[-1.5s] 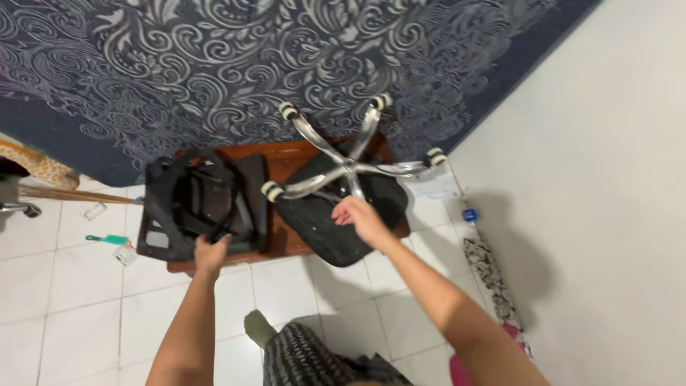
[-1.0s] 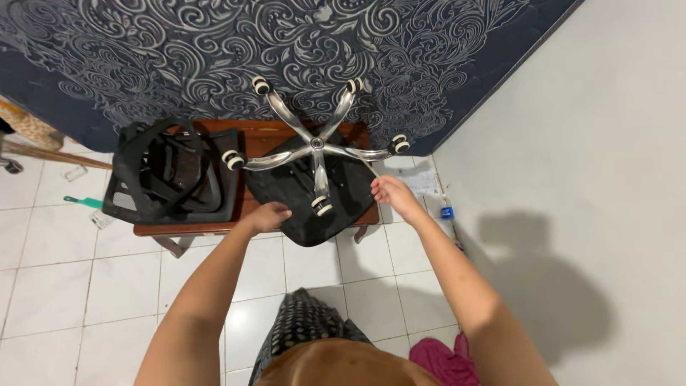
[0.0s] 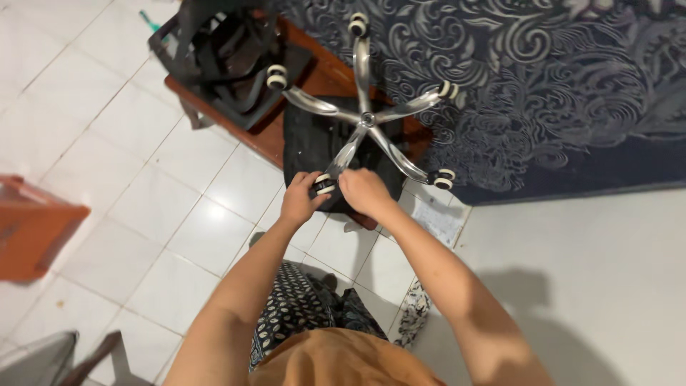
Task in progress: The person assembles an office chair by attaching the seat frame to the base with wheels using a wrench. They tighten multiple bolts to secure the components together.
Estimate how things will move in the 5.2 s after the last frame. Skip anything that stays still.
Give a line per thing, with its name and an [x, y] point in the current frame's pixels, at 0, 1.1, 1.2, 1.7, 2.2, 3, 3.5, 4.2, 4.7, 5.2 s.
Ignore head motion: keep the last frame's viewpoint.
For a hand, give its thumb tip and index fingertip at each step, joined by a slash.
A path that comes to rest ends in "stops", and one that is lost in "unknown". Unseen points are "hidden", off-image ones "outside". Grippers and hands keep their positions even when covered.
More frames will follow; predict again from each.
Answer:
office chair with chrome five-wheel base and black seat: [367, 121] [360, 126] [357, 127] [358, 125] [358, 123] [359, 124] [364, 123] [376, 132] [373, 120] [370, 118]
metal hex key wrench: hidden hidden hidden hidden [347, 164] [347, 168] [370, 161] [408, 151] [370, 192] [323, 165]
left hand: [327, 199]/[321, 174] [328, 199]/[320, 176] [328, 200]/[319, 177] [326, 197]/[317, 174] [326, 195]/[317, 173] [324, 197]/[316, 173] [320, 199]/[313, 176] [303, 188]/[300, 165] [271, 142]/[257, 112] [329, 195]/[308, 170]
right hand: [340, 177]/[346, 184] [328, 191]/[336, 189] [339, 174]/[345, 176] [338, 176]/[343, 176] [358, 157]/[358, 164] [356, 158]/[358, 168] [332, 179]/[337, 180] [423, 160]/[424, 165] [380, 200]/[379, 196] [338, 167]/[332, 171]

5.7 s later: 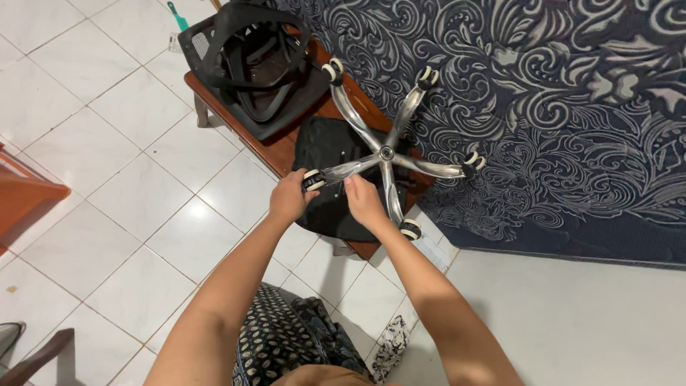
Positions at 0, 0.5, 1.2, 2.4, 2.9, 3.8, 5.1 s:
metal hex key wrench: [337, 180] hidden hidden hidden [347, 184] hidden [352, 182]
left hand: [317, 194]/[307, 172] [313, 193]/[308, 177] [315, 195]/[314, 176] [321, 206]/[314, 184] [321, 203]/[317, 180] [312, 172]/[303, 142] [322, 198]/[328, 172]
right hand: [348, 178]/[349, 184] [307, 189]/[308, 186] [314, 191]/[314, 188] [342, 178]/[345, 184] [357, 175]/[357, 191] [395, 232]/[397, 228] [366, 183]/[367, 197]

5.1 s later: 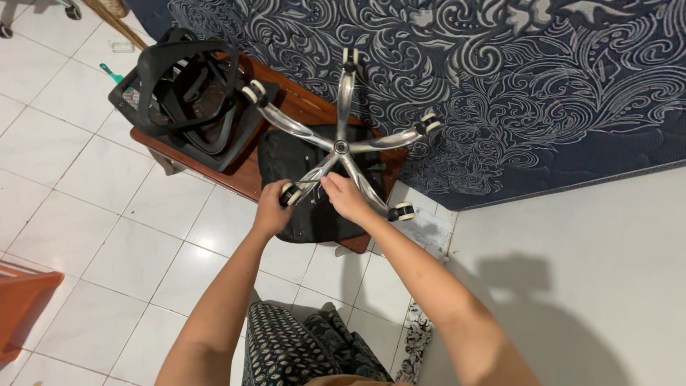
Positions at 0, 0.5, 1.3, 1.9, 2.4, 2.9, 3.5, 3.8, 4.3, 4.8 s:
metal hex key wrench: [310, 182] [321, 184] [313, 185] [324, 186] hidden hidden [319, 184] [321, 185] [325, 187] [364, 185]
left hand: [292, 206]/[287, 180] [304, 208]/[292, 185] [306, 212]/[293, 192] [309, 213]/[297, 191] [305, 208]/[295, 193] [306, 213]/[295, 194] [310, 213]/[297, 196] [304, 209]/[296, 193] [309, 214]/[297, 193] [274, 192]/[265, 166]
right hand: [323, 179]/[329, 191] [333, 180]/[341, 192] [316, 173]/[322, 178] [333, 177]/[337, 188] [306, 203]/[309, 201] [300, 208]/[303, 207] [326, 177]/[328, 184] [293, 215]/[297, 211] [338, 180]/[344, 192] [384, 181]/[377, 189]

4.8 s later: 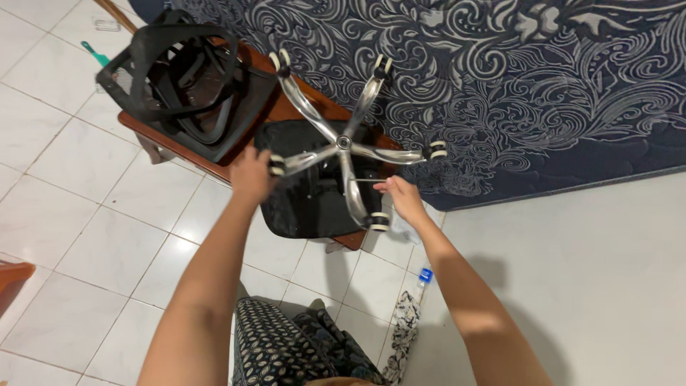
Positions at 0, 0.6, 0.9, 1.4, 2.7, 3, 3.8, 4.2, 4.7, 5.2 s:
office chair with chrome five-wheel base and black seat: [343, 144] [338, 139] [335, 143] [334, 143] [335, 142] [336, 141] [336, 143] [339, 142] [341, 146] [353, 161]
metal hex key wrench: [368, 180] [301, 196] [297, 187] hidden hidden hidden [297, 177] [299, 177] [302, 176] [375, 186]
left hand: [276, 181]/[268, 154] [310, 225]/[279, 195] [285, 204]/[263, 192] [277, 204]/[264, 183] [275, 204]/[265, 181] [274, 205]/[265, 182] [274, 208]/[266, 188] [271, 206]/[266, 186] [275, 209]/[266, 192] [310, 265]/[307, 249]
right hand: [389, 177]/[380, 185] [323, 194]/[312, 200] [312, 181]/[308, 193] [274, 183]/[285, 182] [282, 177]/[290, 179] [288, 179]/[292, 178] [305, 161]/[310, 173] [263, 203]/[273, 203] [318, 164]/[319, 177] [398, 175]/[401, 193]

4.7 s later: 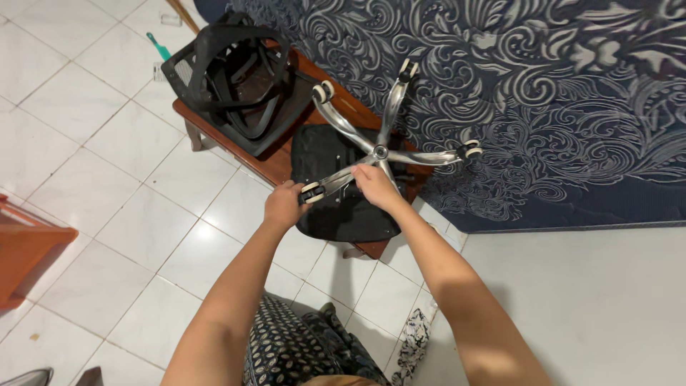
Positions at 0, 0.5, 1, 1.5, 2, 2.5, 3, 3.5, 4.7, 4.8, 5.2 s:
office chair with chrome five-wheel base and black seat: [381, 153] [390, 168] [391, 178] [386, 159] [375, 148] [404, 131] stops
metal hex key wrench: [339, 178] [410, 195] [393, 223] [342, 207] [379, 218] [353, 223] [364, 198] [361, 188] hidden hidden [358, 192]
left hand: [310, 206]/[303, 189] [336, 263]/[334, 247] [315, 263]/[310, 248] [274, 214]/[275, 190] [311, 174]/[316, 154] [311, 221]/[307, 197] [333, 227]/[335, 202] stops
right hand: [355, 168]/[355, 180] [433, 187]/[434, 205] [412, 227]/[402, 236] [343, 229]/[352, 219] [378, 235]/[384, 227] [363, 231]/[362, 236] [374, 202]/[371, 209] [368, 190]/[368, 198] [360, 187]/[359, 192] [360, 183]/[359, 191] [361, 192]/[365, 198]

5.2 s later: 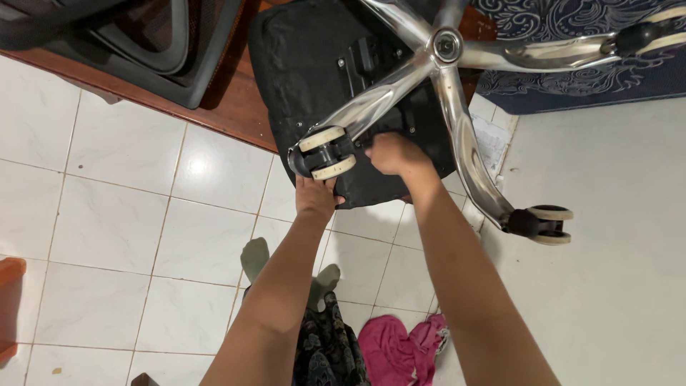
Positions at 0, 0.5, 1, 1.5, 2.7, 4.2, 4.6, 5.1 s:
office chair with chrome five-wheel base and black seat: [445, 48] [445, 48] [445, 48] [445, 48] [460, 45] [445, 51] stops
metal hex key wrench: [364, 148] [365, 143] [376, 141] [372, 146] [373, 135] [374, 148] [372, 140] [370, 139]
left hand: [344, 199]/[332, 166] [345, 198]/[337, 163] [344, 200]/[338, 162] [346, 200]/[340, 164] [328, 133]/[310, 86] [348, 204]/[344, 166] unknown
right hand: [369, 150]/[377, 153] [373, 144]/[380, 148] [381, 130]/[363, 148] [377, 144]/[383, 150] [375, 141]/[381, 139] [385, 151]/[384, 146] [380, 144]/[382, 133] [379, 148]/[376, 143]

